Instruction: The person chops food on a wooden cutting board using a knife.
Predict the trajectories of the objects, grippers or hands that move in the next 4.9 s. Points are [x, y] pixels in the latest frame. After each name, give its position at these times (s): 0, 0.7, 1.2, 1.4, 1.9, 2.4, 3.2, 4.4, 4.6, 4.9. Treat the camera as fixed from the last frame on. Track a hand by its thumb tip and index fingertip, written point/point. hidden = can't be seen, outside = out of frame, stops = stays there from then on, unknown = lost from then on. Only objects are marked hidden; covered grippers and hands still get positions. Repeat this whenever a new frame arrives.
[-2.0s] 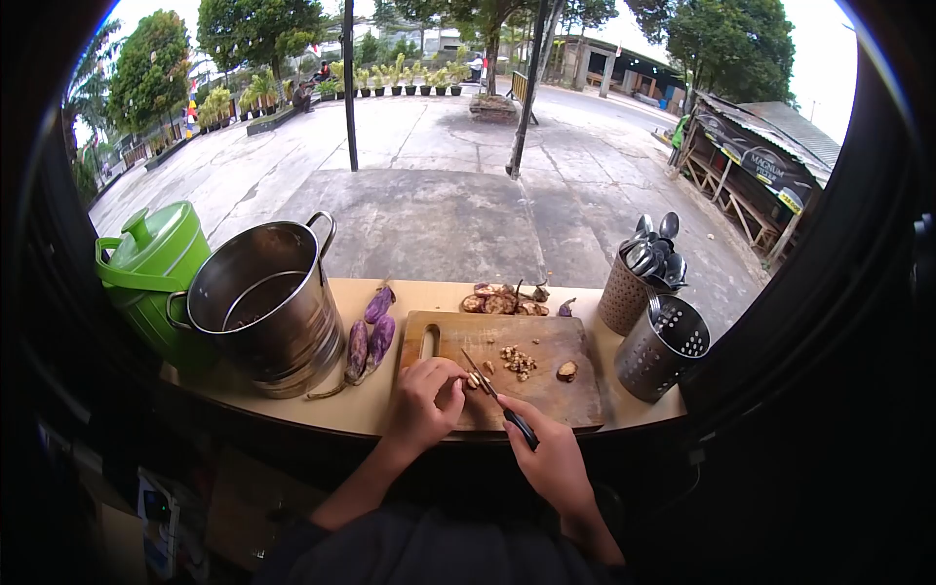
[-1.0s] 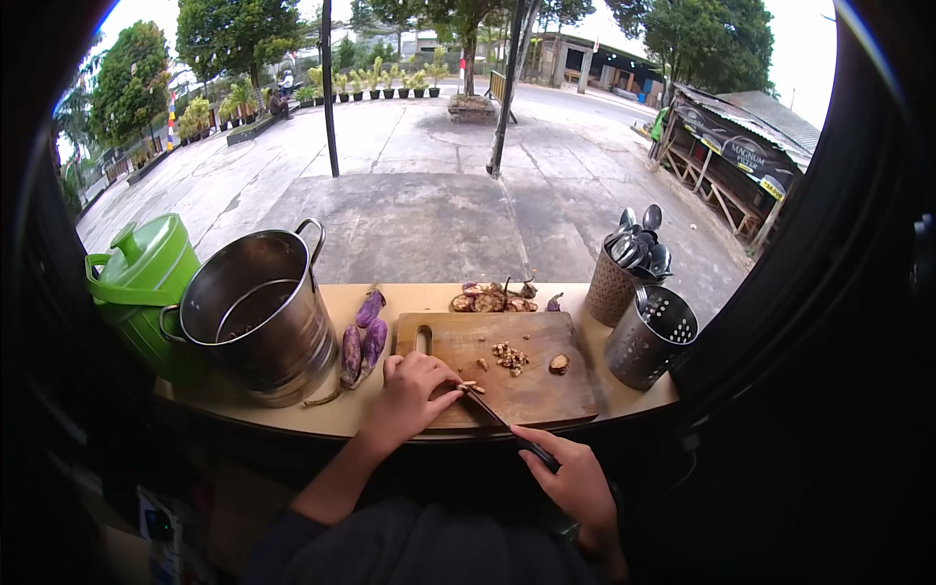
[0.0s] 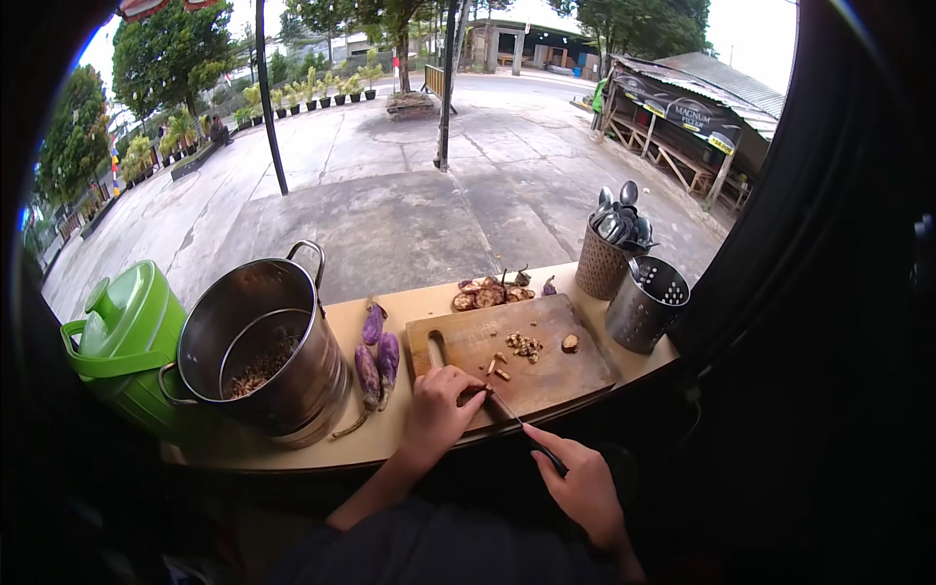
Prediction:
black-handled kitchen knife: [522, 426] [509, 412] [521, 428] [520, 428] [507, 414] [521, 426] [503, 413] [512, 424] [503, 416] [520, 424]
right hand: [534, 454]/[529, 425] [519, 439]/[514, 413] [532, 455]/[529, 428] [532, 456]/[527, 429] [519, 441]/[514, 415] [529, 451]/[525, 422] [514, 439]/[510, 413] [521, 448]/[516, 422] [513, 440]/[509, 413] [531, 449]/[527, 419]

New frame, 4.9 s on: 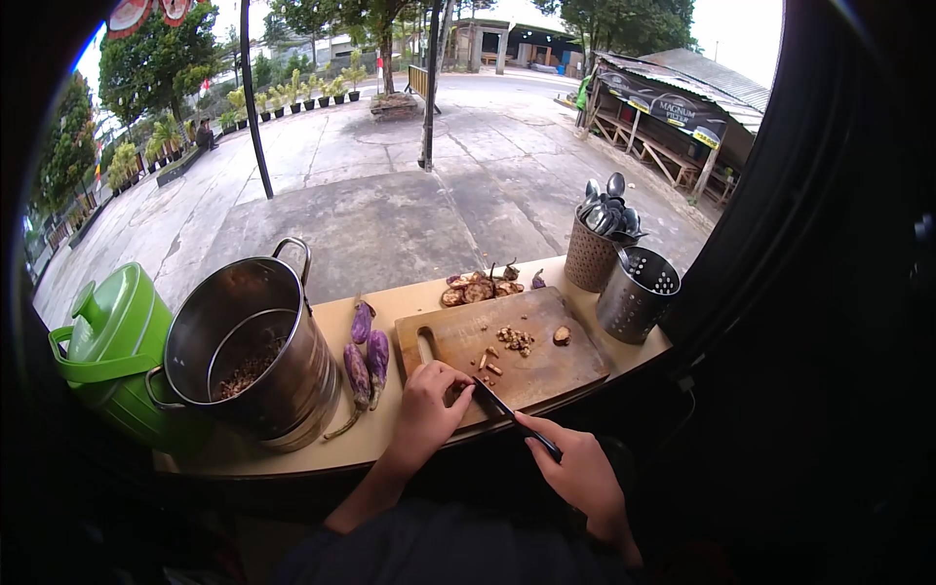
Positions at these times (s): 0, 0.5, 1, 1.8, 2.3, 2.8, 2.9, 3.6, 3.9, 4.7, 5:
black-handled kitchen knife: [515, 418] [526, 421] [554, 433] [561, 436] [560, 439] [534, 440] [522, 435] [525, 412] [518, 419] stops
short eggplant strips: [488, 363] [488, 363] [488, 363] [484, 363] [479, 362] [478, 359] [476, 356] [474, 383] stops
left hand: [469, 391]/[466, 382] [489, 418]/[502, 394] [491, 411]/[491, 382] [490, 367]/[489, 363] [488, 364]/[474, 358] [487, 361]/[476, 357] [482, 361]/[472, 355] [480, 390]/[471, 379] stops
right hand: [528, 444]/[522, 413] [533, 445]/[548, 418] [561, 455]/[577, 432] [568, 459]/[585, 437] [567, 461]/[581, 438] [543, 461]/[554, 440] [532, 456]/[542, 435] [535, 431]/[538, 406] [530, 445]/[528, 420] [526, 435]/[524, 408] [524, 440]/[521, 414]

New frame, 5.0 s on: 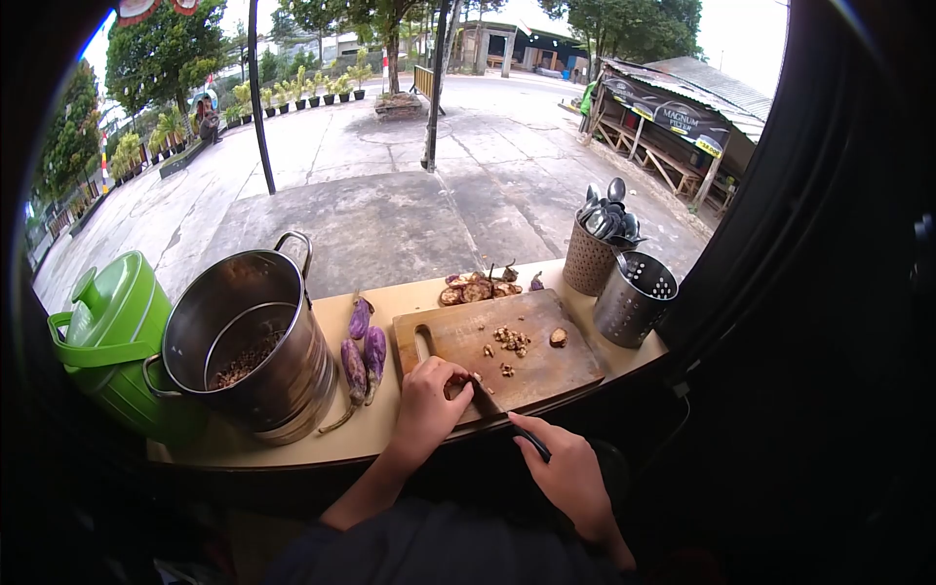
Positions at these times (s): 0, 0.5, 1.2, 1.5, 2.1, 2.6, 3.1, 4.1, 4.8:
black-handled kitchen knife: [507, 417] [513, 408] [504, 409] [509, 408] [506, 410] [520, 413] [538, 422] [557, 382] [562, 387]
left hand: [469, 387]/[463, 380] [469, 385]/[463, 374] [467, 385]/[461, 378] [467, 385]/[462, 373] [466, 385]/[461, 379] [467, 381]/[465, 363] [486, 405]/[486, 374] [483, 349]/[488, 341] [492, 352]/[487, 344]
right hand: [518, 439]/[515, 413] [518, 426]/[517, 403] [511, 428]/[510, 407] [515, 428]/[515, 405] [514, 432]/[514, 410] [529, 432]/[529, 406] [546, 447]/[554, 415] [561, 398]/[566, 378] [570, 402]/[574, 382]

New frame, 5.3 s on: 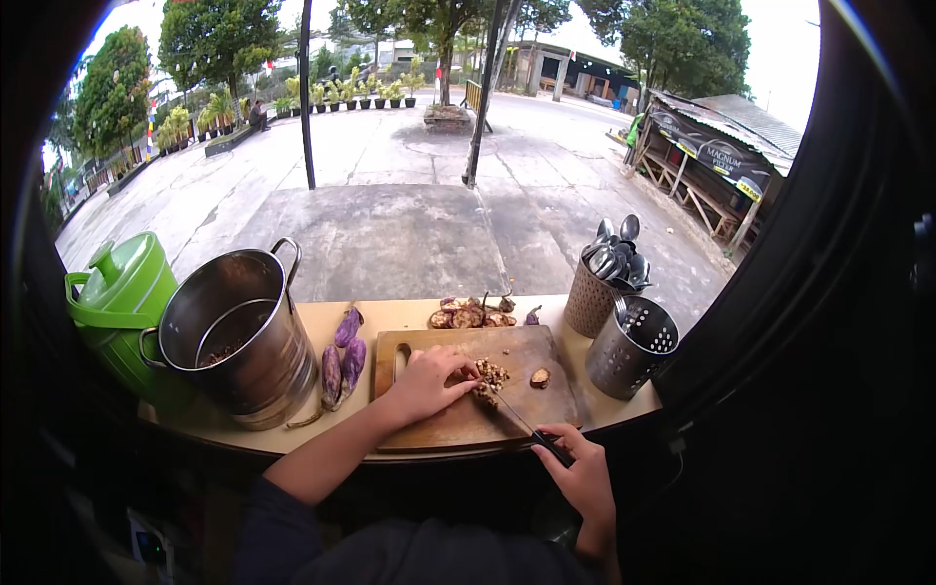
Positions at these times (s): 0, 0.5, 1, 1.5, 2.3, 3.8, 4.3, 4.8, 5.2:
black-handled kitchen knife: [529, 430] [536, 429] [516, 429] [515, 427] [511, 434] [510, 433] [514, 429] [509, 433] [504, 428]
small eggplant piece: [474, 376] [473, 378] [471, 374] [460, 394] stops
left hand: [473, 385]/[470, 378] [473, 387]/[469, 377] [472, 378]/[470, 371] [465, 407]/[458, 394] [463, 401]/[459, 396] stops
right hand: [537, 449]/[543, 428] [541, 451]/[547, 428] [526, 447]/[530, 425] [525, 448]/[525, 423] [521, 454]/[519, 432] [520, 454]/[517, 432] [525, 451]/[523, 430] [519, 453]/[517, 431] [512, 446]/[510, 426]

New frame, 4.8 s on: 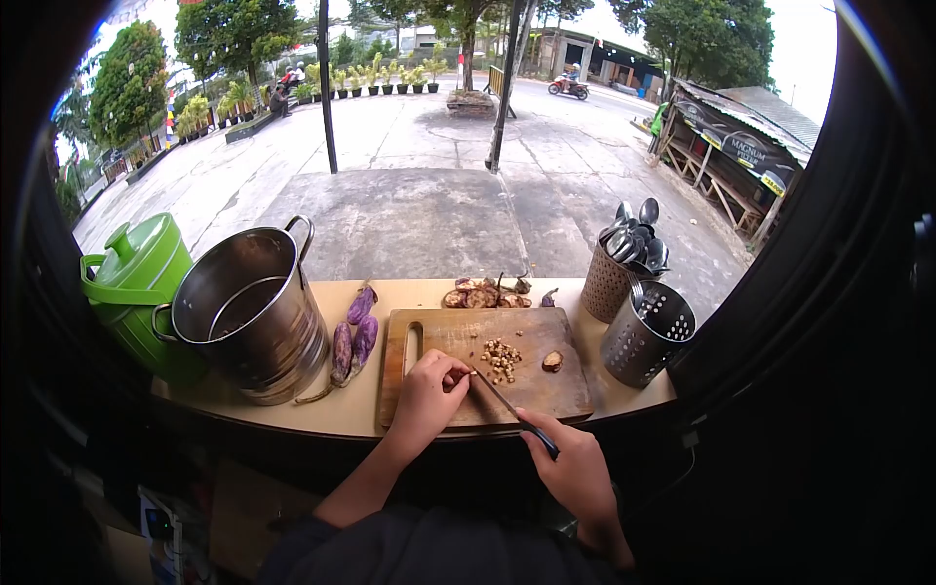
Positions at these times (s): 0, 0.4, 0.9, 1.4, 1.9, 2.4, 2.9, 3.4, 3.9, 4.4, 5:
black-handled kitchen knife: [516, 415] [511, 410] [508, 416] [511, 415] [505, 411] [510, 413] [502, 405] [526, 413] [557, 421] [611, 427] [611, 431]
left hand: [466, 377]/[464, 371] [466, 377]/[464, 372] [466, 378]/[463, 372] [463, 377]/[461, 369] [466, 379]/[462, 373] [465, 377]/[462, 373] [465, 378]/[462, 372] [473, 379]/[487, 364] [468, 374]/[484, 364] [529, 365]/[530, 351] [553, 363]/[548, 358]
right hand: [525, 437]/[524, 414] [518, 429]/[518, 408] [519, 436]/[518, 413] [517, 436]/[519, 412] [513, 432]/[514, 411] [518, 435]/[518, 413] [510, 426]/[510, 407] [531, 431]/[542, 414] [562, 447]/[577, 429] [611, 449]/[623, 435] [610, 454]/[625, 440]

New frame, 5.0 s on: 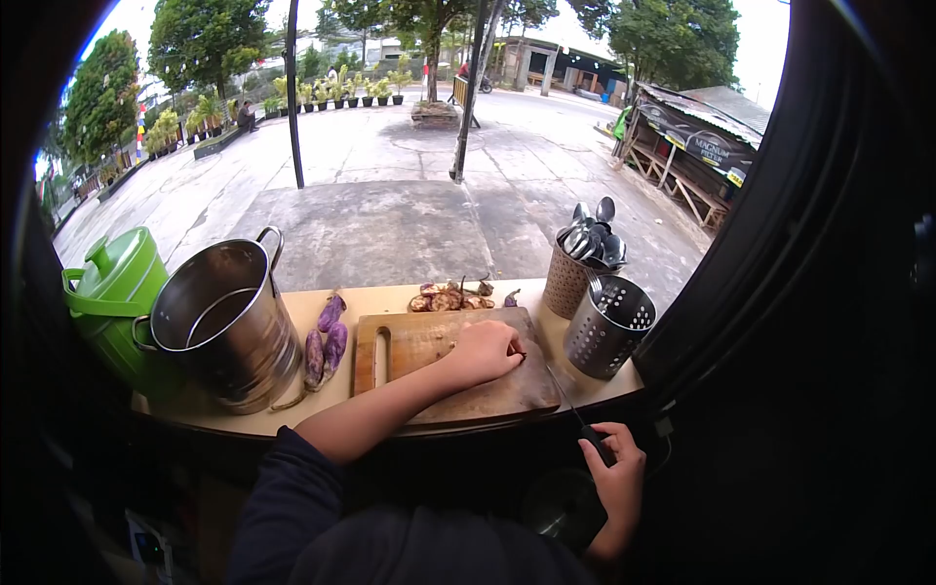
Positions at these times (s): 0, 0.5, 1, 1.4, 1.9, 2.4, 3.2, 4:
black-handled kitchen knife: [579, 420] [569, 415] [565, 421] [484, 404] [483, 397] [449, 416] [443, 420] [425, 412]
round eggplant slice: [518, 354] [519, 353] [502, 344] [420, 377] [416, 379] [407, 379] stops
left hand: [518, 359]/[513, 354] [523, 361]/[512, 355] [505, 343]/[497, 338] [422, 371]/[422, 368] [426, 393]/[420, 367] [421, 393]/[416, 370] [420, 390]/[415, 374] [413, 391]/[410, 385]
right hand: [581, 443]/[595, 428] [573, 439]/[586, 426] [568, 443]/[579, 428] [496, 423]/[503, 405] [489, 417]/[500, 404] [453, 436]/[464, 422] [448, 446]/[449, 419] [431, 432]/[431, 406]

